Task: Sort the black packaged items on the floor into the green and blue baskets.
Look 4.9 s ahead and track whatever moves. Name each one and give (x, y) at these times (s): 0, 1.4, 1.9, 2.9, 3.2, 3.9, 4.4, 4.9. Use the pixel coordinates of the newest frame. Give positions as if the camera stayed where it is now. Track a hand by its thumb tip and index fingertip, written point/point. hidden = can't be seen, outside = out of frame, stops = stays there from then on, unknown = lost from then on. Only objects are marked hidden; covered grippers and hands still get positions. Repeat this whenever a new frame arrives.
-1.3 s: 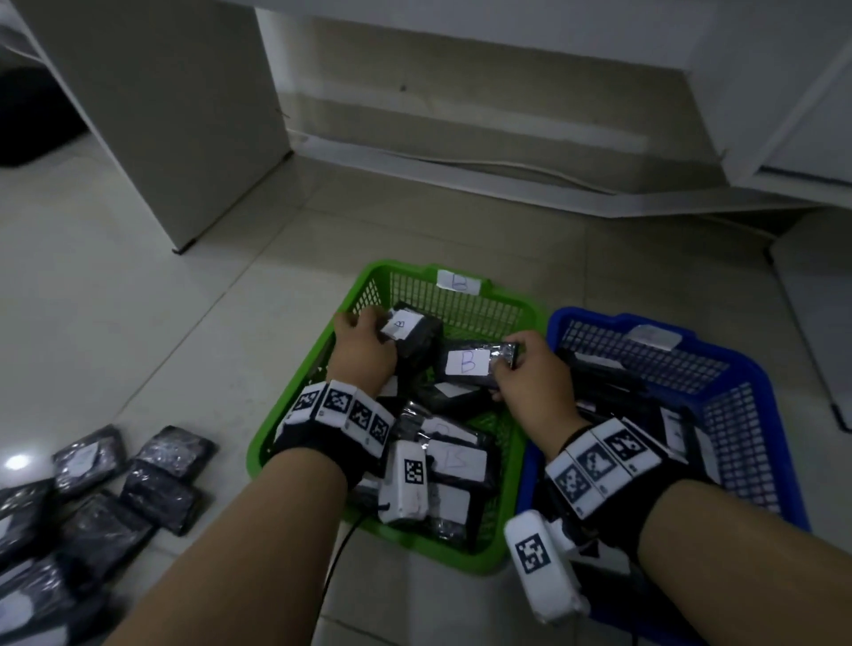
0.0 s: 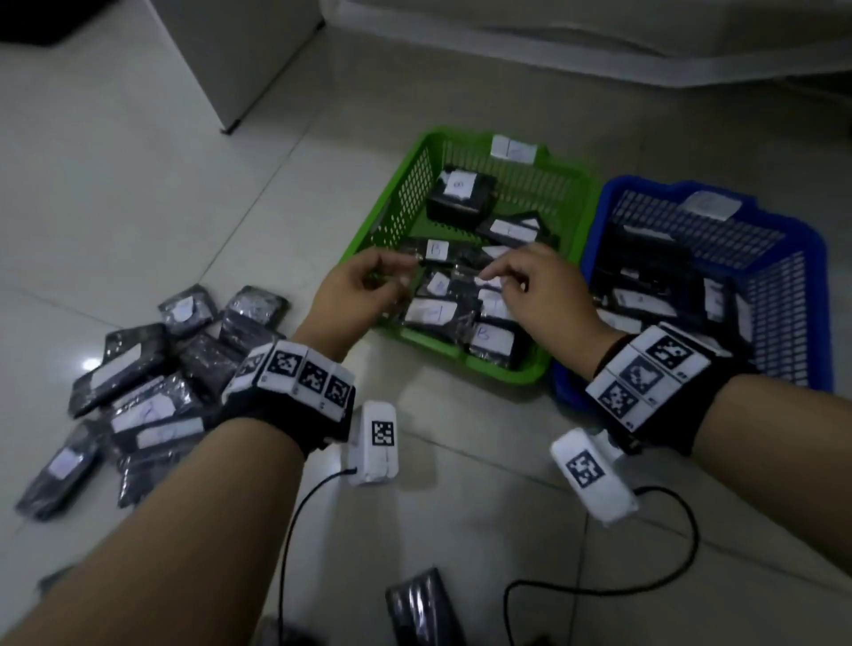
black package with white label: hidden (352, 448) (319, 451) (453, 305) (440, 274) (434, 270) stops
black package labeled A: hidden hidden outside (393, 366) (408, 353) (599, 327) (631, 338) (631, 338)
left hand: (403, 289)/(411, 275) (296, 493)/(280, 468) outside/(276, 643) (349, 369)/(351, 345) (368, 346)/(370, 328) (578, 321)/(584, 304) (581, 352)/(604, 335) (512, 592)/(533, 588)
right hand: (506, 287)/(482, 285) (365, 443)/(357, 438) (322, 453)/(319, 439) (483, 315)/(467, 302) (468, 270)/(463, 254) (700, 374)/(684, 368) (695, 443)/(683, 428) outside

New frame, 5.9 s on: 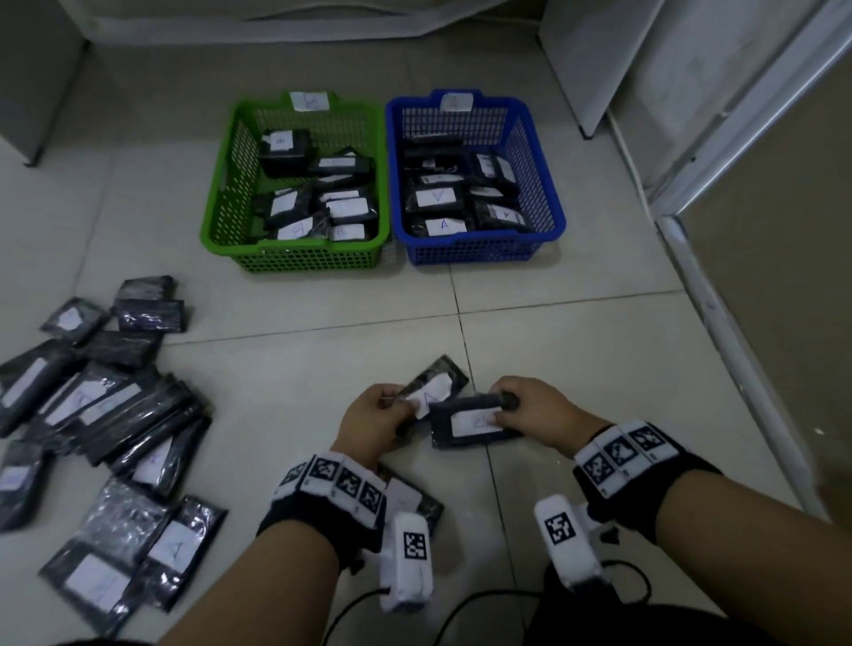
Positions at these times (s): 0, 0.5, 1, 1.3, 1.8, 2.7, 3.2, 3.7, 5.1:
black package labeled A: (429, 393) (355, 278) (287, 262) (287, 251) (325, 239) (444, 222) stops
wide black package labeled B: (473, 421) (431, 304) (379, 223) (340, 209) (330, 217) stops
flat black package with square label: (410, 499) (410, 499) (410, 499) (410, 499) (410, 499) (410, 499) (408, 505) (272, 428) (124, 258)
left hand: (422, 402)/(411, 403) (328, 287)/(314, 285) (255, 267)/(243, 265) (253, 251)/(248, 246) (293, 232)/(288, 226) (376, 341)/(383, 335) (381, 521)/(385, 473) (251, 441)/(243, 432) (93, 257)/(88, 252)
right hand: (487, 419)/(492, 410) (446, 299)/(456, 278) (401, 216)/(405, 205) (359, 203)/(360, 189) (356, 200)/(357, 207) (474, 238)/(461, 225) (442, 361)/(416, 359) (327, 378)/(305, 368) (238, 206)/(227, 203)

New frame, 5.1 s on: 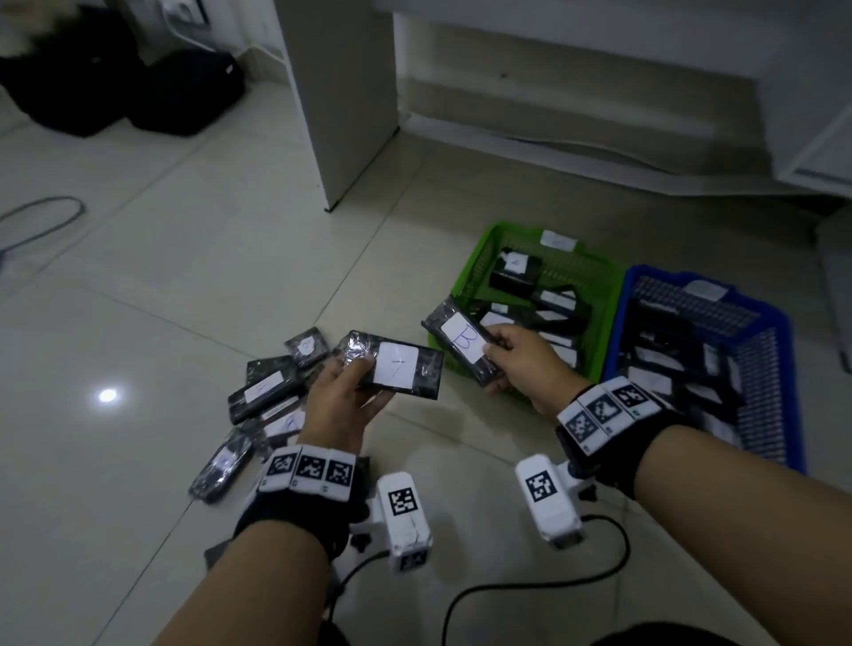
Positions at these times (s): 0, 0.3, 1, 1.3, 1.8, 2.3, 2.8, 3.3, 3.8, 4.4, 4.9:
flat black package with square label: (393, 365) (430, 327) (457, 292) (453, 308) (493, 311) (665, 346) (652, 348) stops
narrow black package labeled B: (463, 340) (501, 333) (510, 321) (505, 299) (514, 305) (497, 299) stops
long black package labeled A: hidden hidden hidden hidden hidden hidden hidden hidden (324, 476) (388, 414) (528, 347)
glossy black package labeled A: hidden hidden hidden hidden hidden hidden hidden hidden hidden (342, 462) (477, 374)
left hand: (375, 357)/(376, 356) (409, 319)/(411, 312) (442, 284)/(443, 279) (443, 288)/(435, 289) (499, 310)/(494, 291) (618, 341)/(623, 331) (598, 354)/(612, 341) (380, 434)/(396, 417) (303, 536)/(276, 497) (344, 473)/(331, 465) (456, 364)/(444, 357)
right hand: (486, 347)/(476, 338) (523, 342)/(521, 323) (540, 307)/(538, 300) (539, 288)/(533, 281) (542, 297)/(535, 295) (696, 348)/(691, 351) (670, 375)/(677, 360) (466, 425)/(461, 384) (341, 498)/(343, 452) (401, 419)/(402, 412) (545, 366)/(534, 350)

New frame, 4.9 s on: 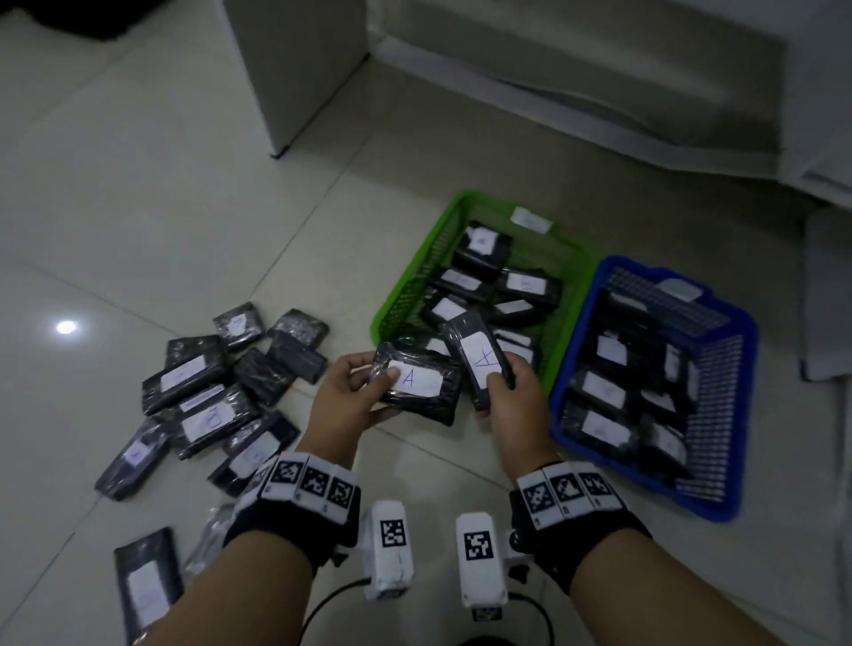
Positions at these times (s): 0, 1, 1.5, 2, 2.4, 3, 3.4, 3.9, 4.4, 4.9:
glossy black package labeled A: (418, 381) (616, 367) stops
long black package labeled B: (253, 454) (253, 454) (253, 454) (244, 451) (262, 435) (235, 386) (259, 371) (365, 335) (436, 302) (431, 299)
slim black package labeled B: (298, 357) (298, 357) (298, 357) (298, 357) (298, 357) (296, 344) (331, 325) (442, 300) (472, 291) (475, 291)
left hand: (393, 373)/(380, 363) (609, 364)/(611, 337) (500, 379)/(519, 370) (241, 478)/(226, 445) (252, 453)/(251, 436) (215, 397)/(202, 389) (224, 367)/(222, 373) (330, 329)/(334, 326) (401, 294)/(398, 285) (337, 334)/(352, 322)
right hand: (494, 378)/(485, 357) (655, 360)/(654, 349) (577, 397)/(586, 367) (370, 425)/(364, 387) (328, 406)/(313, 370) (309, 354)/(298, 340) (347, 332)/(346, 324) (463, 301)/(475, 285) (482, 299)/(493, 292) (435, 321)/(422, 304)

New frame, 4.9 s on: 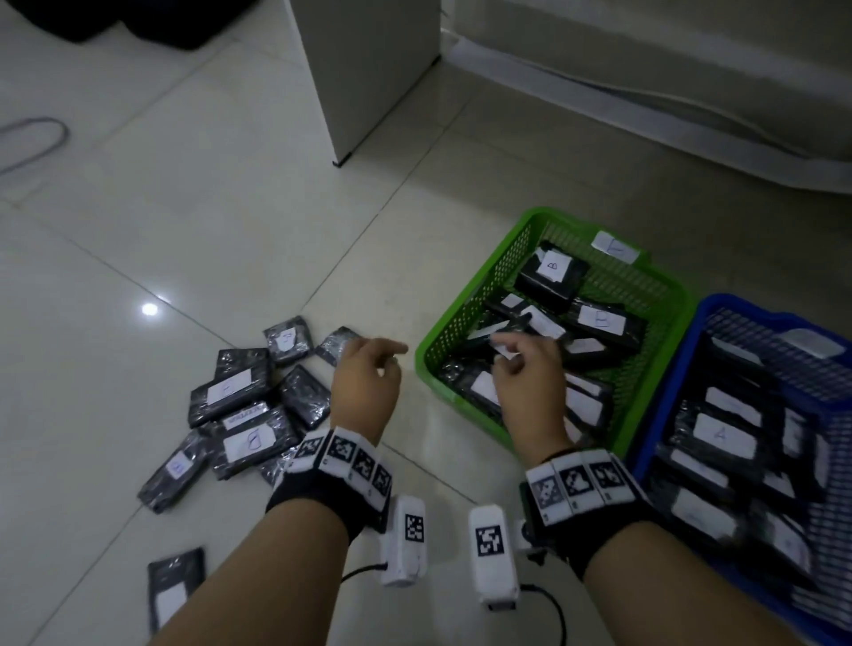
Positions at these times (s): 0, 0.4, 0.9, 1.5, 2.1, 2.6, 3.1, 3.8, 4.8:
black package labeled B: (305, 396) (314, 393) (318, 389) (359, 375) (501, 360) (471, 376) (463, 373) (463, 373) hidden
short black package with green B: (339, 345) (345, 351) (357, 361) (415, 337) (549, 330) (500, 338) (487, 323) stops
large black package labeled B: (253, 444) (253, 444) (253, 444) (253, 444) (253, 444) (253, 444) (263, 439) (225, 441) (358, 365)
small black package labeled B: (278, 466) (278, 466) (278, 466) (278, 466) (278, 466) (278, 466) (278, 466) (267, 450) (429, 377)
left hand: (384, 365)/(401, 353) (314, 419)/(298, 380) (316, 412)/(304, 391) (316, 379)/(323, 373) (466, 355)/(469, 339) (444, 379)/(459, 365) (253, 457)/(246, 435) (196, 465)/(178, 455) (327, 376)/(312, 371)
right hand: (495, 361)/(482, 340) (353, 389)/(339, 351) (355, 385)/(350, 364) (420, 347)/(420, 330) (574, 337)/(576, 329) (513, 336)/(530, 321) (353, 430)/(334, 403) (281, 457)/(290, 437) (454, 390)/(462, 359)

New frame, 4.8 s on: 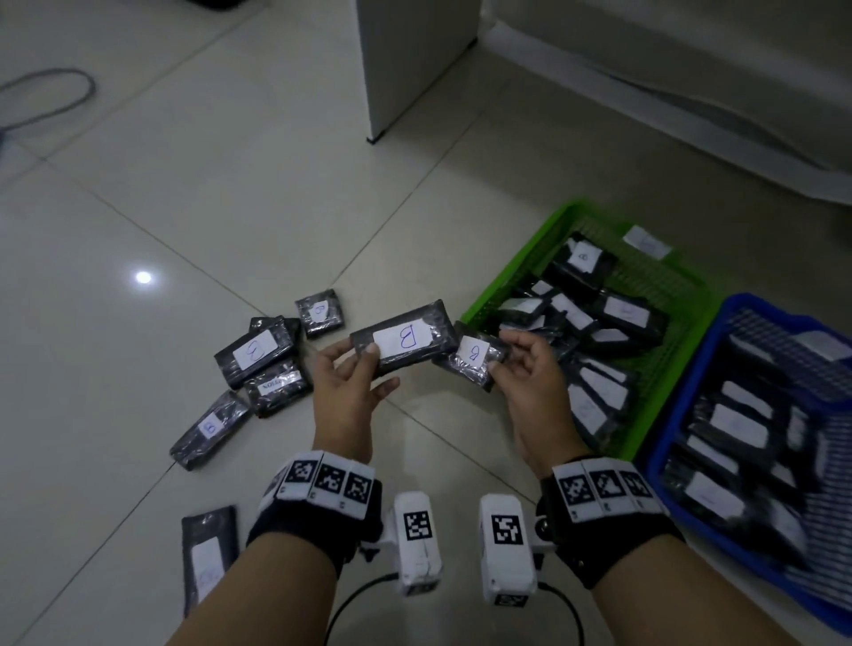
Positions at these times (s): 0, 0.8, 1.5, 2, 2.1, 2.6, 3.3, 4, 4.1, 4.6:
large black package labeled B: (403, 338) (504, 351) stops
small black package labeled B: (474, 354) (575, 361) stops
silvery wrapped package labeled B: (283, 525) (283, 525) (289, 527) (195, 519) (192, 521) (279, 473) (405, 407) (632, 324) (635, 332) (634, 334)
shiny black package labeled A: hidden hidden (286, 597) (261, 603) (259, 602) (334, 447) (462, 399) (746, 394) (773, 402) (787, 400)
left hand: (378, 347)/(361, 341) (462, 369)/(477, 347) (291, 568)/(260, 508) (193, 548)/(189, 529) (189, 547)/(186, 524) (269, 485)/(270, 460) (407, 432)/(377, 396) (624, 331)/(631, 316) (635, 340)/(635, 321) (692, 423)/(703, 399)
right hand: (496, 367)/(507, 339) (574, 397)/(585, 360) (342, 540)/(330, 493) (287, 600)/(277, 544) (291, 595)/(280, 566) (352, 456)/(357, 446) (474, 411)/(467, 401) (739, 409)/(740, 403) (756, 416)/(766, 412) (777, 402)/(792, 397)

